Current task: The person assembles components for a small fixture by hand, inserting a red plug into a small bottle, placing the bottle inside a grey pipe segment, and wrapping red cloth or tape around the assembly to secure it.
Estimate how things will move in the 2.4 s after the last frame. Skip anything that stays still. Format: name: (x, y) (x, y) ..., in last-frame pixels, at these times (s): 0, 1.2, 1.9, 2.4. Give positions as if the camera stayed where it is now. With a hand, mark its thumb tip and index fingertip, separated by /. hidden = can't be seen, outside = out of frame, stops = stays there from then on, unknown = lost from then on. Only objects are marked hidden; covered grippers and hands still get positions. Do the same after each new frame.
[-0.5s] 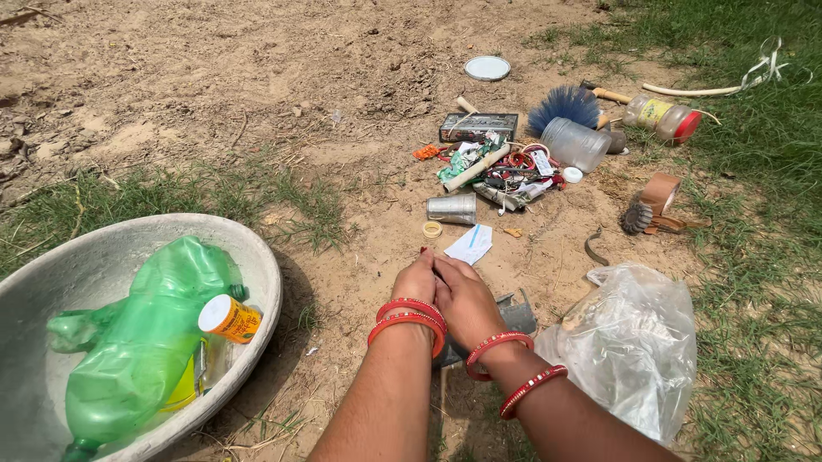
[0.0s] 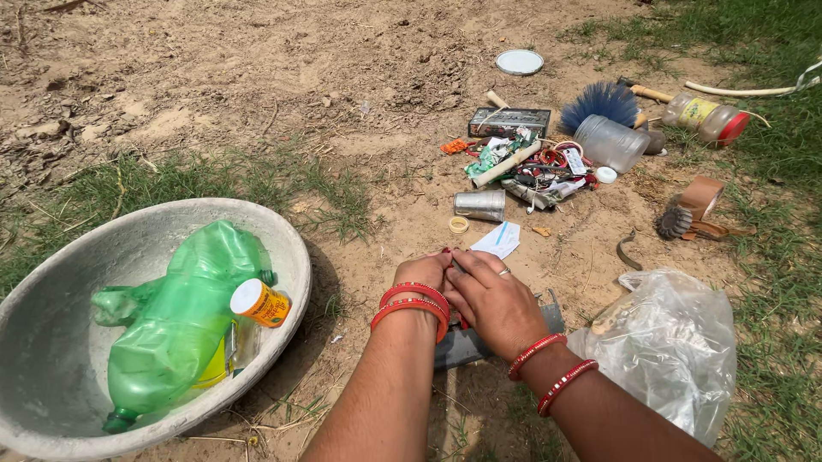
red cloth piece: (464, 321) (411, 288) (563, 297) (543, 316)
left hand: (447, 255)/(456, 263) (403, 249)/(406, 258) (533, 287)/(503, 272) (520, 350)/(504, 304)
right hand: (450, 296)/(453, 272) (407, 254)/(410, 257) (564, 278)/(568, 275) (541, 298)/(558, 309)

